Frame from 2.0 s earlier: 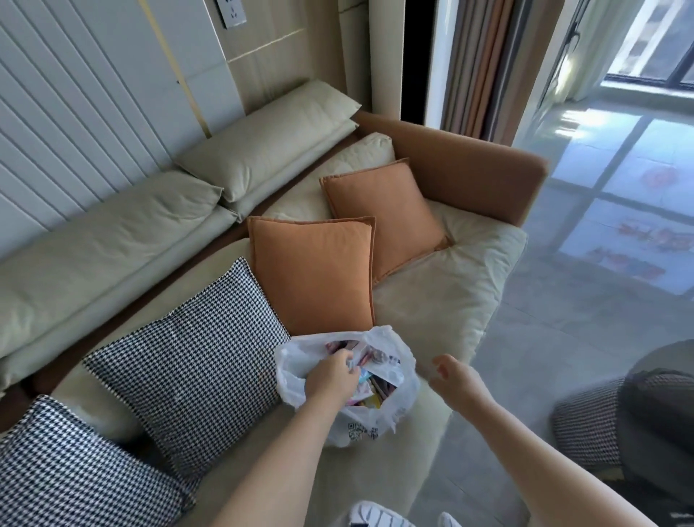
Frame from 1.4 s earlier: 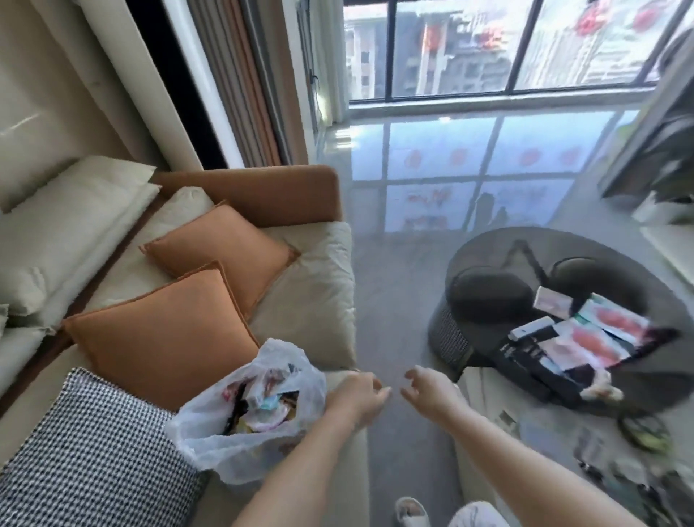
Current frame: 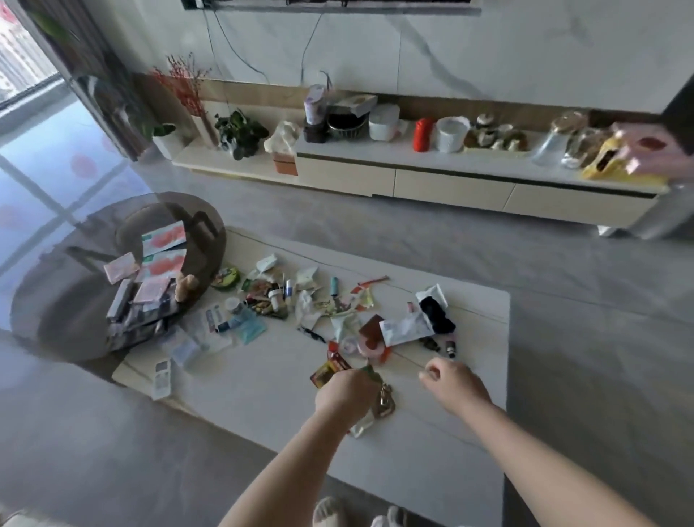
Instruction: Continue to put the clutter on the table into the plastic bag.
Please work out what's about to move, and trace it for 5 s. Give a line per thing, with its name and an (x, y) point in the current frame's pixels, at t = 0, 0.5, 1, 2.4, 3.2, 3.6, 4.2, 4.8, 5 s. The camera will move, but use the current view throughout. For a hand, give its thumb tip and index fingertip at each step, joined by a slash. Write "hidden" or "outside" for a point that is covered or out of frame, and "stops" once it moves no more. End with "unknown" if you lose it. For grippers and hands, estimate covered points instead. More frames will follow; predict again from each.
flat white packet with barcode: (407, 329) (407, 329) (413, 324) (404, 354) (311, 371) (137, 447) outside outside outside
black scrunchie: (437, 315) (437, 315) (437, 315) (453, 353) (356, 349) (195, 397) outside outside outside
left hand: (375, 378)/(370, 387) (407, 331)/(401, 331) (410, 323)/(403, 315) (405, 336)/(400, 339) (305, 384)/(305, 367) (96, 484)/(100, 467) outside outside outside
right hand: (422, 371)/(428, 376) (443, 337)/(447, 334) (431, 323)/(440, 316) (455, 344)/(460, 344) (353, 347)/(360, 345) (170, 412)/(177, 401) outside outside outside

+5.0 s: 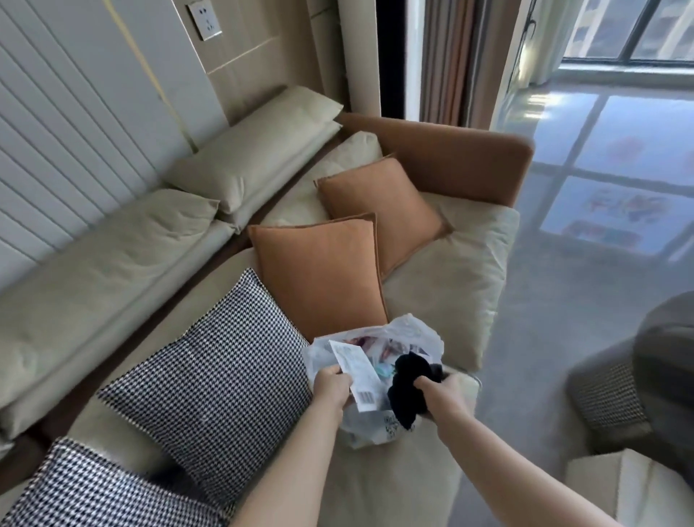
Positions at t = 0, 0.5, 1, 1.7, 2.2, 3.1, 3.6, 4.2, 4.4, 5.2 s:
flat white packet with barcode: (359, 376) (366, 370) (360, 361) stops
black scrunchie: (413, 387) (393, 361) stops
left hand: (349, 383)/(358, 367) (357, 375)/(357, 362) (428, 411)/(431, 400) outside outside outside outside outside outside outside
right hand: (416, 384)/(422, 380) (405, 372)/(405, 368) (474, 421)/(480, 410) outside unknown

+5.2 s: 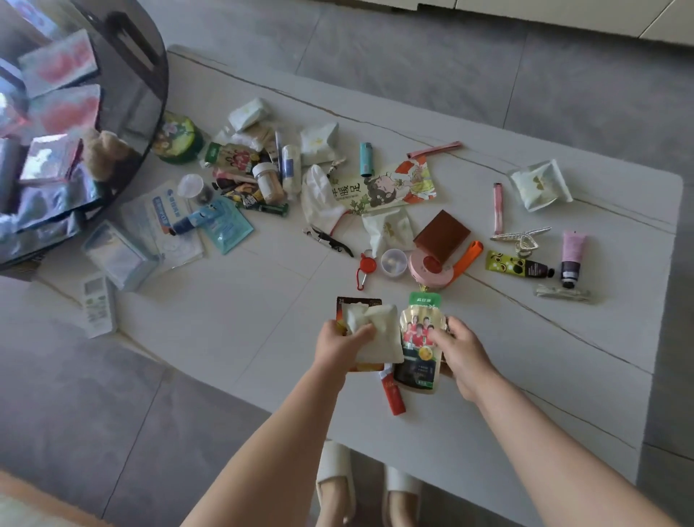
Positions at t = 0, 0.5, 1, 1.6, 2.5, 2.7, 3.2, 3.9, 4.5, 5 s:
pale green sachet: (374, 332) (231, 384) outside hidden outside outside outside hidden hidden hidden
red and yellow battery pack: (356, 326) (194, 378) outside hidden outside outside outside hidden hidden hidden
green-topped printed pouch: (421, 341) (307, 388) hidden hidden outside outside outside outside hidden hidden
shiny metal claw clip: hidden (349, 324) outside hidden outside outside outside hidden hidden hidden
left hand: (374, 327)/(353, 326) (224, 397)/(221, 387) unknown
right hand: (426, 332)/(422, 330) (302, 360)/(325, 309) outside unknown

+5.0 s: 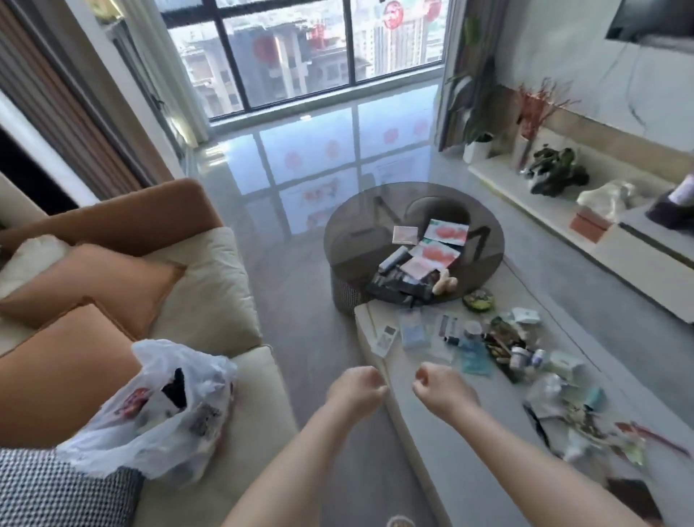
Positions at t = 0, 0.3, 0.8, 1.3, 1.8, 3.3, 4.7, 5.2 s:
red lighter: hidden outside outside outside outside (581, 499) (564, 514) outside
small clear round container: hidden hidden (581, 481) (581, 481) (581, 481) (595, 513) outside outside
round pink bunny case: hidden (616, 514) (616, 514) (616, 514) (616, 514) outside outside outside
left hand: (386, 384)/(382, 384) (452, 454)/(449, 450) outside outside outside (608, 511)/(589, 508) (599, 521)/outside (475, 523)/outside
right hand: (415, 377)/(416, 376) (504, 462)/(503, 461) outside outside outside outside outside (533, 512)/outside

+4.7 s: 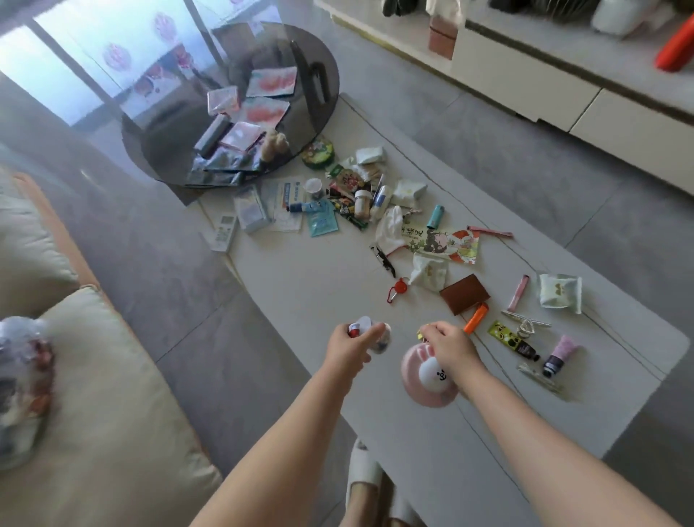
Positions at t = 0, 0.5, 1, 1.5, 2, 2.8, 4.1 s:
red lighter: (355, 331) (120, 425) outside hidden hidden hidden hidden
small clear round container: (375, 336) (159, 405) outside outside outside hidden hidden
round pink bunny case: (430, 375) (265, 401) outside outside outside outside outside
left hand: (386, 323)/(373, 336) (163, 390)/(168, 406) outside outside outside outside (62, 237)/(78, 243)
right hand: (423, 330)/(423, 344) (251, 348)/(242, 374) outside outside outside outside (81, 230)/(98, 230)

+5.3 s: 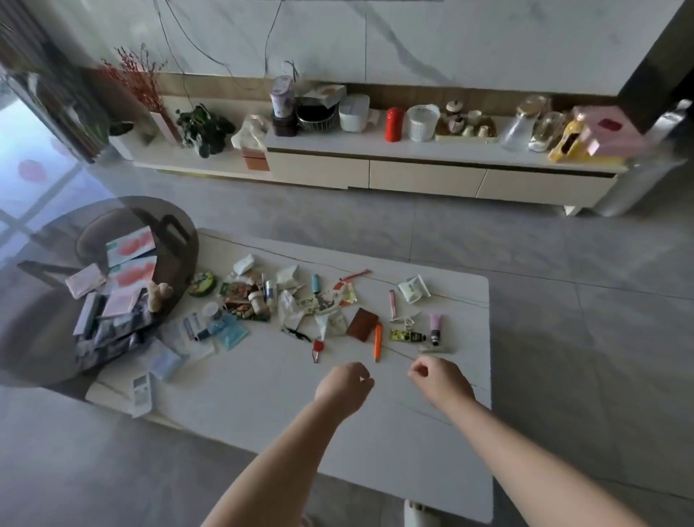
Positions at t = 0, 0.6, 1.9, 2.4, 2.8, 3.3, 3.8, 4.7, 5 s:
orange utility knife: (377, 342) (377, 342) (395, 337) (398, 329) (399, 348) (374, 366) (258, 447) outside outside
long silver hair clip: (436, 350) (436, 350) (436, 326) (432, 322) (441, 339) (422, 342) (283, 375) outside outside
yellow-green hand cream tube: (408, 336) (408, 336) (408, 336) (409, 336) (405, 343) (383, 354) (248, 420) outside outside
pink hand cream tube: (435, 328) (435, 328) (435, 328) (429, 323) (435, 342) (411, 349) (283, 378) outside outside
left hand: (370, 376)/(370, 374) (410, 352)/(406, 350) (392, 344)/(388, 340) (406, 342)/(392, 336) (405, 356)/(401, 356) (394, 363)/(386, 361) (256, 413)/(264, 421) outside outside
right hand: (411, 368)/(412, 372) (449, 347)/(449, 343) (438, 333)/(442, 329) (430, 330)/(439, 328) (432, 347)/(435, 345) (409, 352)/(409, 348) (277, 397)/(270, 382) outside outside

